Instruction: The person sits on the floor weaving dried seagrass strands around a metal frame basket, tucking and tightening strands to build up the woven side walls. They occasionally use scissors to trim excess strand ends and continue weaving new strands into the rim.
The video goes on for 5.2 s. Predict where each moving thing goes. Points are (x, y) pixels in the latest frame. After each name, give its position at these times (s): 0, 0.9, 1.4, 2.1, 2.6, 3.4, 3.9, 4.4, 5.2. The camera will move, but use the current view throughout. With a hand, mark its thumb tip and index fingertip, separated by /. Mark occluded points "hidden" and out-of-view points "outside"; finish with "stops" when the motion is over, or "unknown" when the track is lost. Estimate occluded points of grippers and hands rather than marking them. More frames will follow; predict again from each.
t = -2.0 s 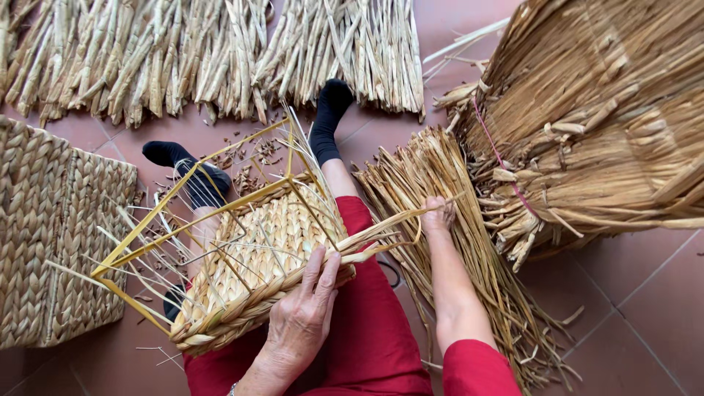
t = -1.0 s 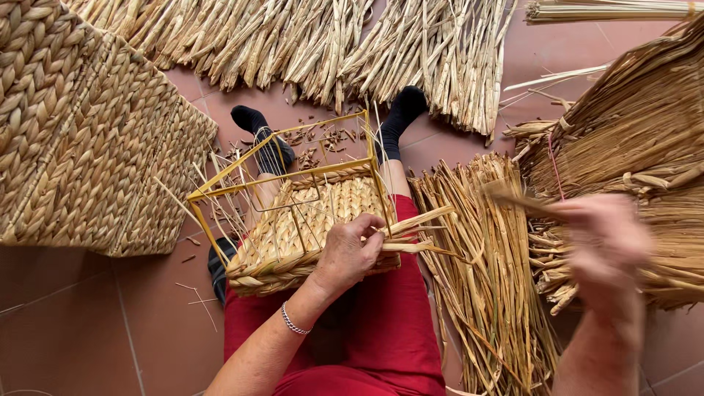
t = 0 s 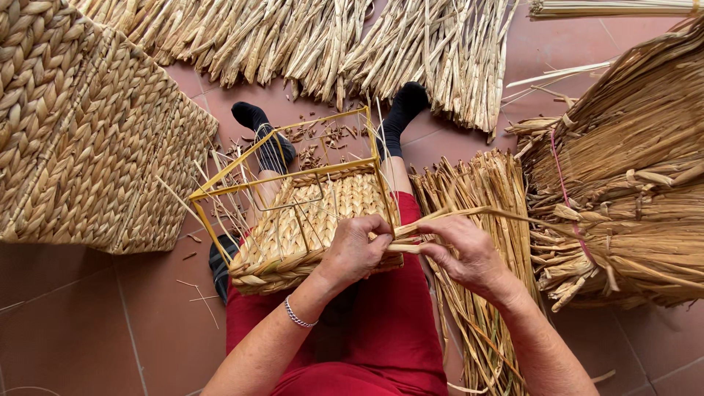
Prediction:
partly woven basket with yellow metal frame: (301, 215) (297, 214) (262, 193) (243, 170) (320, 192) (316, 176) (313, 175) (312, 172) (320, 177)
dried seagrass strand: (495, 212) (491, 244) (457, 234) (300, 224) (337, 266) (325, 264) (333, 263) (324, 265) (326, 263)
left hand: (389, 233)/(391, 236) (399, 232)/(381, 236) (323, 209)/(315, 218) (146, 206)/(145, 215) (233, 232)/(235, 234) (246, 213)/(254, 203) (261, 227)/(259, 211) (262, 229)/(254, 219) (250, 217)/(246, 217)
right hand: (422, 248)/(422, 229) (402, 223)/(407, 226) (415, 213)/(418, 224) (343, 165)/(348, 170) (398, 216)/(412, 218) (264, 218)/(248, 206) (242, 228)/(236, 214) (251, 216)/(266, 216) (272, 221)/(291, 217)

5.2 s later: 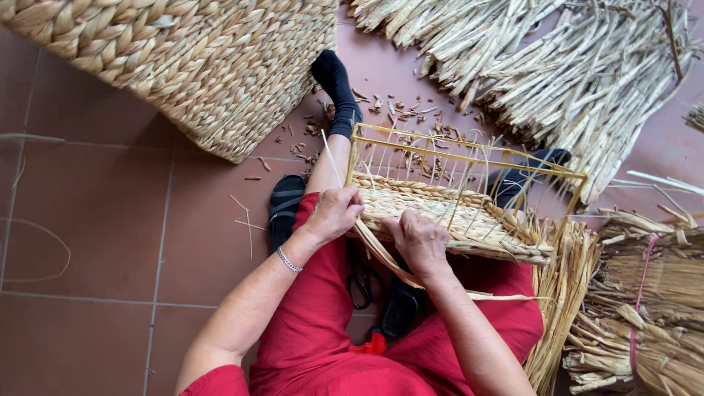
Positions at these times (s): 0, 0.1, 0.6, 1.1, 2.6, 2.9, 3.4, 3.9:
partly woven basket with yellow metal frame: (456, 204) (454, 203) (416, 211) (415, 205) (459, 203) stops
dried seagrass strand: (424, 286) (426, 292) (410, 304) (416, 306) hidden hidden hidden hidden
dried seagrass strand: hidden hidden hidden (576, 298) (471, 292) (482, 286) (478, 281) (480, 280)
left hand: (362, 204)/(358, 201) (359, 204)/(356, 203) (334, 214)/(332, 205) (329, 217)/(328, 206) (355, 204)/(357, 181) (359, 209)/(364, 204) (360, 211)/(377, 207) (370, 239)/(383, 220)
right hand: (384, 220)/(406, 226) (393, 234)/(409, 240) (574, 277)/(574, 274) (590, 262)/(596, 262) (375, 225)/(383, 219) (362, 253)/(375, 243) (368, 247)/(360, 251) (384, 226)/(381, 216)

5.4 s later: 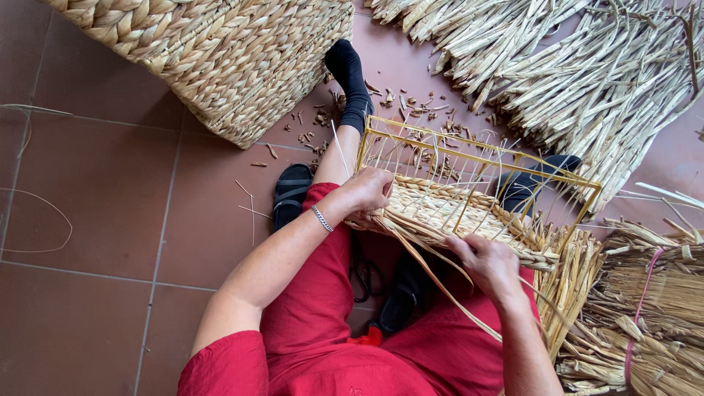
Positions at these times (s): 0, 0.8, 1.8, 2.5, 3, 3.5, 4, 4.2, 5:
left hand: (387, 202)/(384, 196) (387, 208)/(403, 209) (402, 222)/(405, 206) (397, 208)/(394, 201) (394, 209)/(403, 202) (395, 221)/(417, 209) (400, 225)/(417, 217) (421, 232)/(420, 206) (406, 220)/(404, 209)
right hand: (450, 240)/(461, 245) (424, 254)/(433, 245) (433, 225)/(439, 219) (405, 224)/(423, 228) (422, 254)/(431, 246) (442, 241)/(447, 236) (440, 224)/(447, 224) (441, 226)/(443, 232) (420, 231)/(440, 235)

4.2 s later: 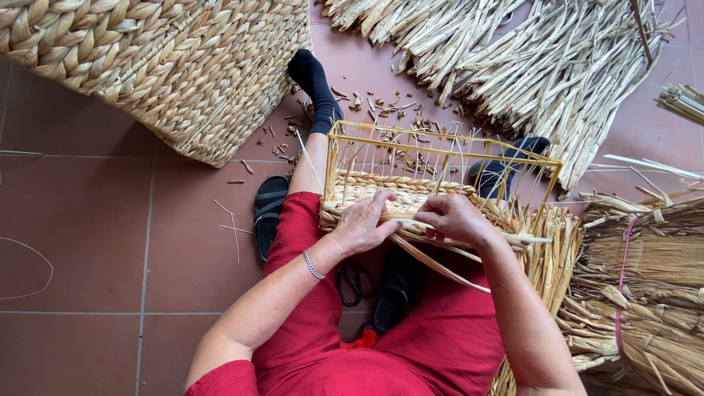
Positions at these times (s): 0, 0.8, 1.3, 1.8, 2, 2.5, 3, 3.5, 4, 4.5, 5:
left hand: (396, 224)/(392, 199) (382, 215)/(378, 205) (389, 209)/(384, 185) (386, 209)/(390, 203) (384, 215)/(397, 209) (384, 230)/(401, 215) (412, 226)/(403, 218) (393, 235)/(397, 230) (398, 209)/(393, 200) (400, 211)/(407, 187) (406, 212)/(420, 211)
right hand: (414, 216)/(418, 222) (396, 223)/(416, 226) (453, 241)/(468, 245) (417, 246)/(425, 229) (420, 243)/(425, 231) (431, 234)/(436, 225) (426, 225)/(434, 229) (408, 219)/(426, 219) (414, 231)/(429, 233) (454, 242)/(469, 232) (433, 249)/(436, 242)

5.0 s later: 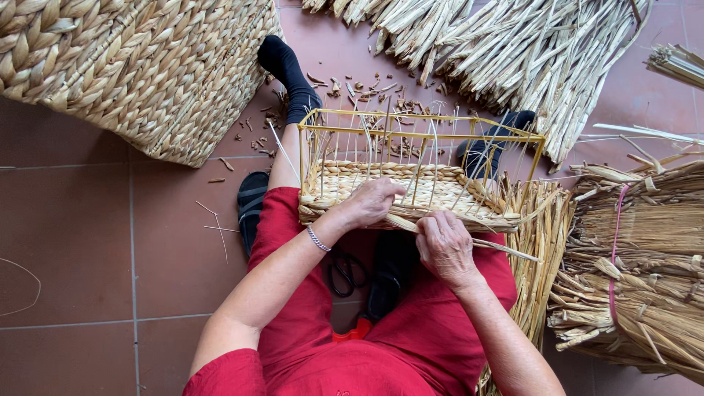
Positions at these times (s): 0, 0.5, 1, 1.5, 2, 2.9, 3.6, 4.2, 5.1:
partly woven basket with yellow metal frame: (415, 178) (414, 178) (414, 177) (415, 178) (415, 179) (417, 177) (417, 176) (414, 183) (397, 185)
left hand: (390, 196)/(404, 194) (389, 225)/(406, 203) (403, 216)/(395, 208) (391, 217)/(395, 209) (396, 199)/(392, 190) (308, 204)/(302, 196) (305, 192)/(299, 190) (394, 214)/(413, 196) (400, 193)/(399, 190)
right hand: (417, 232)/(420, 225) (426, 209)/(422, 199) (429, 203)/(436, 205) (408, 210)/(438, 203) (413, 216)/(438, 220) (397, 231)/(392, 208) (425, 228)/(432, 217) (444, 248)/(445, 233) (410, 185)/(406, 171)

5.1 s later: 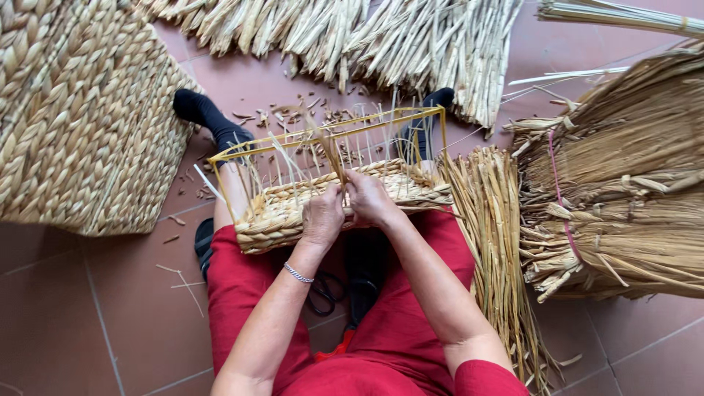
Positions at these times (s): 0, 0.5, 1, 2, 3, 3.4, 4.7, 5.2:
dried seagrass strand: (333, 154) (327, 137) (347, 141) (392, 174) (479, 213) (476, 209) (428, 249) hidden
left hand: (340, 192)/(339, 189) (318, 206)/(325, 193) (335, 151)/(330, 138) (348, 184)/(339, 168) (353, 196)/(337, 163) (354, 195)/(363, 187) (365, 203)/(365, 192) (356, 208)/(355, 204)
right hand: (344, 181)/(338, 169) (365, 183)/(358, 167) (370, 160)/(366, 166) (434, 193)/(426, 202) (492, 209)/(489, 196) (411, 217)/(417, 209) (414, 193)/(417, 189) (366, 201)/(382, 196)

